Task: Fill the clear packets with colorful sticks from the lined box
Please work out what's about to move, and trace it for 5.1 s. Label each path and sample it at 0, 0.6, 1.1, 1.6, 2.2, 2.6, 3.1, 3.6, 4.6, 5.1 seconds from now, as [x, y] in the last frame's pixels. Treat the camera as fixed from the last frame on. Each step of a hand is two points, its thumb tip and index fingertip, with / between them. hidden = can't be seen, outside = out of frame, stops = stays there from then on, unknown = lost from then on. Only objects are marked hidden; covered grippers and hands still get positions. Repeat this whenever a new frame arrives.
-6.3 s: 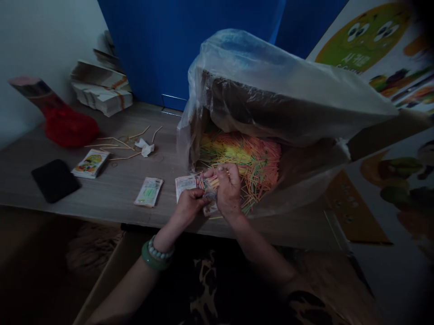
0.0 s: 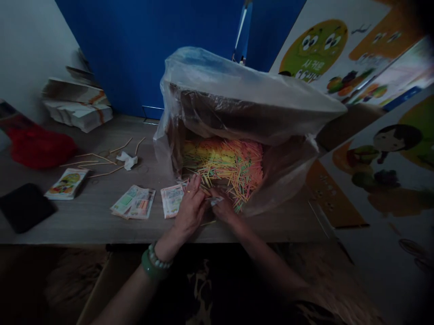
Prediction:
clear printed packet: [209, 204] [209, 202] [200, 232] [204, 235] [202, 222] [205, 221] [209, 214] [219, 203] [218, 204] [216, 199]
bunch of colorful sticks: hidden hidden hidden hidden [218, 195] [211, 203] [211, 201] [223, 193] [218, 197] [215, 199]
left hand: [205, 202]/[209, 201] [208, 197]/[207, 200] [203, 224]/[200, 219] [209, 224]/[204, 223] [202, 215]/[199, 219] [208, 214]/[202, 218] [216, 206]/[214, 211] [221, 196]/[221, 194] [225, 201]/[222, 195] [215, 193]/[214, 186]
right hand: [207, 197]/[204, 198] [206, 196]/[203, 198] [211, 196]/[208, 195] [212, 196]/[207, 195] [216, 191]/[215, 192] [210, 191]/[211, 192] [209, 192]/[207, 197] [223, 180]/[214, 182] [218, 187]/[209, 187] [221, 193]/[221, 197]

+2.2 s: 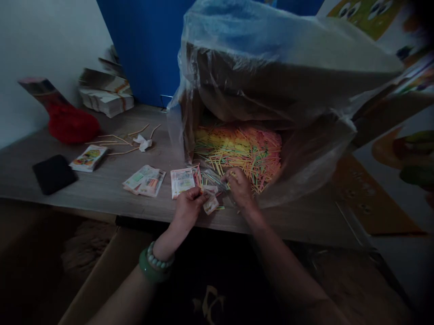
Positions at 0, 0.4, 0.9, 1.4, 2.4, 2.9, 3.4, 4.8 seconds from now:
clear printed packet: [210, 201] [214, 200] [219, 190] [230, 181] [229, 182] [227, 174] [194, 193] [149, 191]
left hand: [211, 196]/[207, 200] [217, 194]/[211, 199] [227, 185]/[224, 192] [233, 175]/[233, 176] [237, 181]/[234, 177] [227, 170]/[226, 166] [200, 183]/[202, 185] [221, 215]/[223, 221]
right hand: [228, 174]/[226, 175] [222, 166]/[222, 169] [220, 169]/[218, 174] [236, 159]/[226, 162] [230, 167]/[220, 169] [233, 174]/[232, 179] [206, 191]/[205, 194] [254, 194]/[241, 187]

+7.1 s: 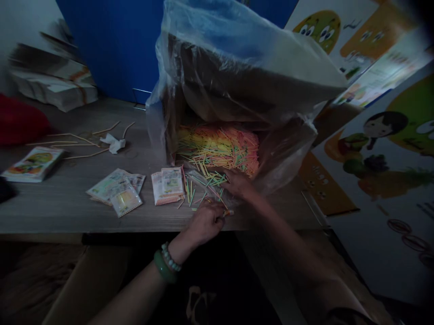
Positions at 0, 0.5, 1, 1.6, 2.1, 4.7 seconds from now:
left hand: [219, 218]/[222, 225] [219, 218]/[221, 224] [217, 218]/[221, 224] [217, 218]/[221, 224] [217, 220]/[225, 218] [197, 192]/[189, 190]
right hand: [221, 184]/[220, 173] [218, 190]/[216, 179] [222, 178]/[214, 169] [215, 176]/[212, 174] [202, 173]/[203, 174] [215, 178]/[215, 180]

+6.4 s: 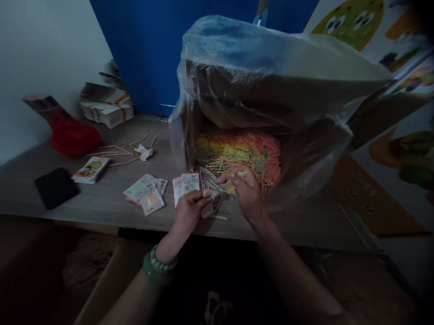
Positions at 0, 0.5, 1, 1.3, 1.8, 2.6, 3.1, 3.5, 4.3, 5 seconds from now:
clear printed packet: [209, 204] [208, 201] [211, 208] [207, 198] [159, 208] [164, 198] [159, 193] [131, 203] stops
bunch of colorful sticks: [234, 180] [214, 186] [210, 194] hidden hidden hidden hidden hidden hidden hidden
left hand: [212, 199]/[209, 204] [214, 204]/[208, 207] [215, 199]/[213, 206] [206, 192]/[208, 195] [159, 197]/[163, 204] [157, 188]/[163, 190] [164, 194]/[162, 182] [169, 193]/[171, 185] [183, 181]/[180, 175] [185, 184]/[186, 182]
right hand: [232, 173]/[232, 176] [218, 176]/[217, 179] [206, 190]/[206, 193] [209, 190]/[203, 176] [216, 218]/[212, 215] [219, 211]/[216, 214] [219, 211]/[218, 213] [222, 205]/[216, 204] [207, 178]/[204, 179] [197, 152]/[199, 153]

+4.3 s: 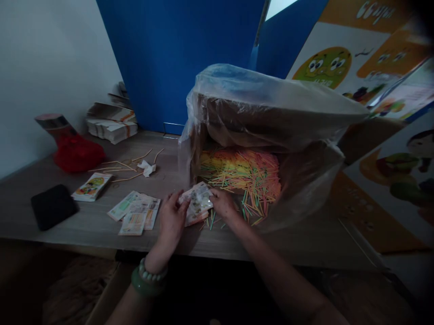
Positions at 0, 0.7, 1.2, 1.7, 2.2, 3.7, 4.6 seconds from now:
clear printed packet: [197, 198] [188, 201] [189, 203] [217, 215] [222, 222] [226, 221] [236, 207]
bunch of colorful sticks: hidden hidden [221, 163] [245, 197] [236, 204] [226, 211] hidden
left hand: [188, 198]/[185, 191] [191, 201]/[191, 200] [196, 205]/[194, 200] [223, 209]/[219, 206] [229, 216]/[226, 213] [230, 221]/[222, 227] [237, 200]/[236, 201]
right hand: [211, 195]/[208, 196] [200, 168]/[201, 169] [223, 167]/[219, 164] [239, 199]/[239, 196] [237, 200]/[234, 202] [230, 197]/[230, 200] [241, 202]/[242, 204]

